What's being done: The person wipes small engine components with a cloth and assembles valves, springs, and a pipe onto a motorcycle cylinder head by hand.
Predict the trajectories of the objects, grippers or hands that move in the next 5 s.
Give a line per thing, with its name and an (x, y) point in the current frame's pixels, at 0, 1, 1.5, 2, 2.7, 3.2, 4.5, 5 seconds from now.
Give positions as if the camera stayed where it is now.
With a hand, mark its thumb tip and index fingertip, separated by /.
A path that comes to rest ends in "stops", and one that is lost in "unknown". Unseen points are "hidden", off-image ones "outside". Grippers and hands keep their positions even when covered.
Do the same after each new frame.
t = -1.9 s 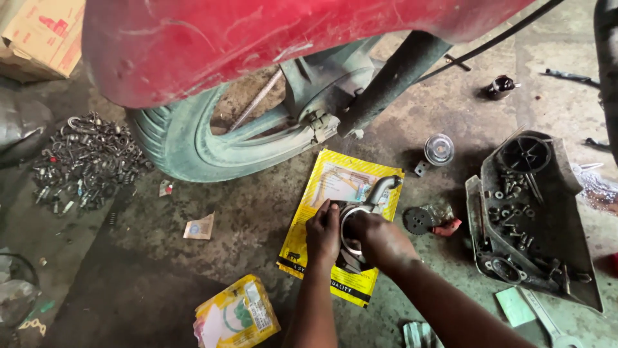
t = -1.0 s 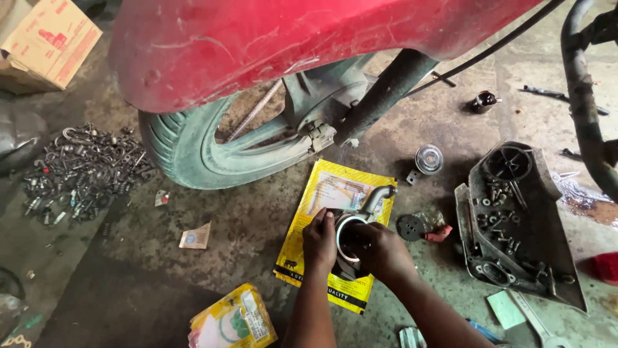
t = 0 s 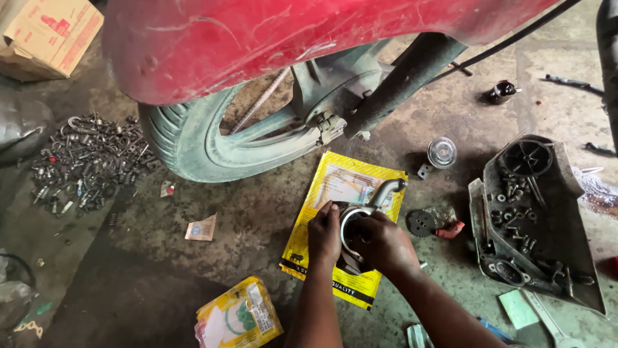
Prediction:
finned cylinder head with intake pipe: (354, 237) (352, 233) (353, 233) (324, 225) (329, 227) (332, 229) (338, 230) (338, 229)
T-handle socket wrench: hidden hidden (413, 268) (413, 268) (425, 305) (373, 245) (324, 278) (328, 275)
left hand: (333, 206)/(331, 203) (331, 205)/(331, 202) (333, 209)/(336, 206) (302, 218)/(305, 218) (350, 238)/(304, 231) (360, 254)/(309, 229) (367, 259)/(312, 233) (369, 260)/(311, 235)
right hand: (352, 239)/(350, 226) (352, 242)/(347, 225) (347, 233)/(348, 227) (407, 249)/(397, 232) (417, 296)/(439, 300) (398, 245)/(397, 247) (362, 259)/(357, 254) (365, 266)/(362, 254)

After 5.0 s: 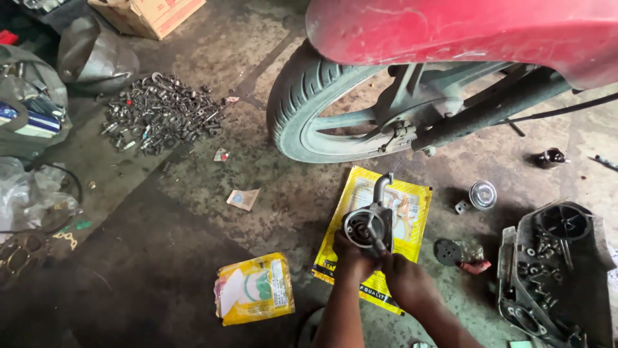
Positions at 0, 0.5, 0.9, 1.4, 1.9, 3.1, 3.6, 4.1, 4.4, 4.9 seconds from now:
finned cylinder head with intake pipe: (367, 230) (366, 233) (369, 238) (358, 246) (351, 245) (358, 247) (397, 235) (413, 249) (412, 253) (389, 257)
T-handle socket wrench: (378, 243) (399, 242) (452, 310) (458, 308) stops
left hand: (390, 264)/(340, 231) (386, 263)/(336, 230) (393, 272)/(341, 234) (342, 256)/(345, 247) (352, 263)/(345, 248) (343, 251)/(330, 239) (402, 241)/(378, 216) (430, 267)/(405, 226) (429, 279)/(403, 226) (385, 256)/(373, 224)
right hand: (390, 263)/(388, 254) (409, 264)/(406, 263) (440, 312)/(453, 300) (368, 269)/(367, 251) (359, 254)/(360, 249) (378, 252)/(385, 239) (424, 246)/(427, 232) (424, 268)/(429, 258) (420, 273)/(416, 266) (392, 258)/(395, 256)

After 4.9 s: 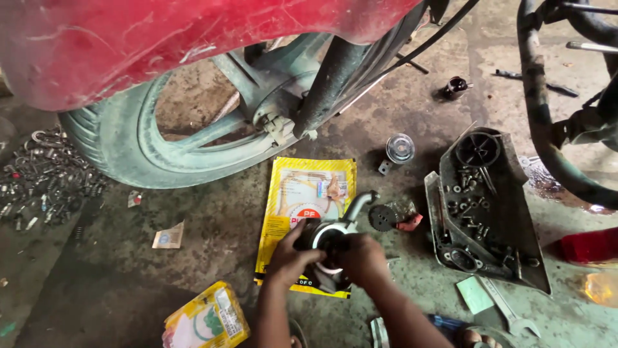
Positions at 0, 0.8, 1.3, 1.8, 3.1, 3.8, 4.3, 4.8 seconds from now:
finned cylinder head with intake pipe: (328, 251) (326, 254) (324, 254) (338, 255) (359, 273) (354, 273) stops
T-handle socket wrench: (391, 263) (391, 263) (391, 263) (391, 263) (402, 300) (392, 294) stops
striped cloth rag: (380, 333) (380, 333) (380, 333) (380, 333) (380, 333) (382, 344) (380, 346) (391, 344)
left hand: (321, 255)/(306, 220) (310, 230)/(306, 216) (311, 232)/(305, 216) (345, 272)/(311, 229) (377, 307)/(337, 247) (370, 311)/(333, 246) (368, 303)/(332, 243) (361, 293)/(329, 243)
right hand: (332, 251)/(336, 247) (322, 254)/(322, 242) (321, 260)/(324, 246) (348, 277)/(349, 270) outside/(403, 332) outside outside (512, 253)/(513, 255)

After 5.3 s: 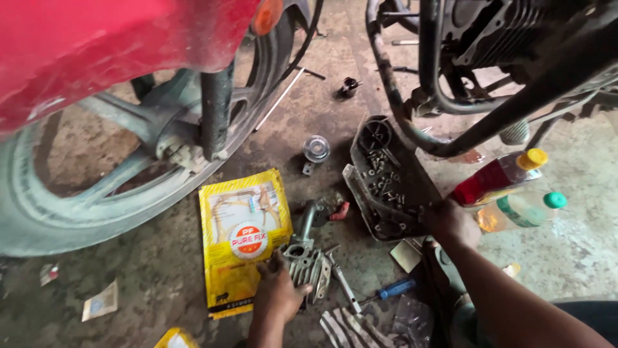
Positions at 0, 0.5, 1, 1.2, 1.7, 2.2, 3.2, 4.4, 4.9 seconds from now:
finned cylinder head with intake pipe: (303, 271) (303, 268) (296, 283) (303, 285) stops
striped cloth rag: (352, 330) (352, 330) (346, 291) (355, 278) (355, 295) (362, 291) (326, 260) (370, 295) (354, 340)
small metal rocker arm: (425, 215) hidden hidden hidden (342, 276) (348, 271) (297, 230) (352, 211) (309, 242)
small metal rocker arm: hidden hidden hidden hidden hidden (406, 221) (331, 219) (360, 202) (322, 237)
left hand: (310, 286)/(273, 249) (305, 286)/(273, 250) (330, 291)/(317, 277) (372, 287)/(361, 272) (352, 271)/(345, 272) (359, 269)/(352, 272) (299, 237)/(309, 235) (387, 291)/(376, 274) (305, 252)/(311, 242)
right hand: (430, 209)/(434, 208) (383, 313)/(388, 312) (357, 310)/(353, 313) (355, 307)/(349, 301) (382, 249)/(390, 246) (402, 228)/(408, 226) (321, 242)/(316, 220) (357, 184)/(365, 197) (313, 232)/(311, 245)

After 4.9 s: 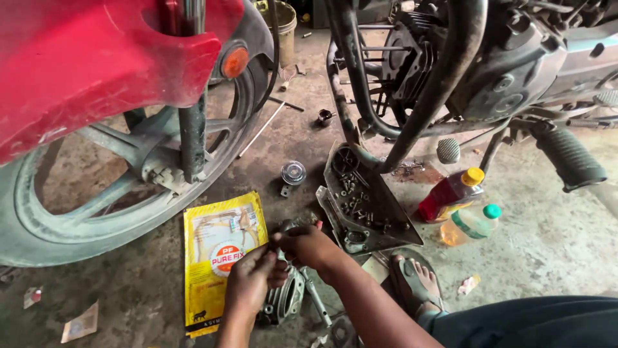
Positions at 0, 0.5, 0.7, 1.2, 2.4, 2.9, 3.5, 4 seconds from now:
finned cylinder head with intake pipe: (283, 295) (283, 295) (283, 295) (283, 295) (275, 282) (259, 287) (245, 276) (253, 274)
small metal rocker arm: (275, 246) (257, 240) (252, 245) (259, 254) (311, 231) (300, 233) (293, 247) (289, 249)
small metal rocker arm: (285, 240) (285, 239) (286, 238) (286, 248) (321, 230) (309, 230) (303, 243) (298, 246)
left hand: (272, 255)/(279, 247) (256, 246)/(261, 238) (261, 247)/(263, 241) (275, 254)/(270, 249) (291, 299)/(242, 264) (243, 281)/(228, 261) (212, 266)/(220, 255) (227, 260)/(230, 249)
right hand: (276, 235)/(276, 248) (308, 210)/(271, 221) (298, 223)/(275, 224) (292, 239)/(281, 234) (307, 233)/(303, 234) (310, 229)/(304, 233) (305, 243)/(302, 245) (300, 247)/(297, 247)

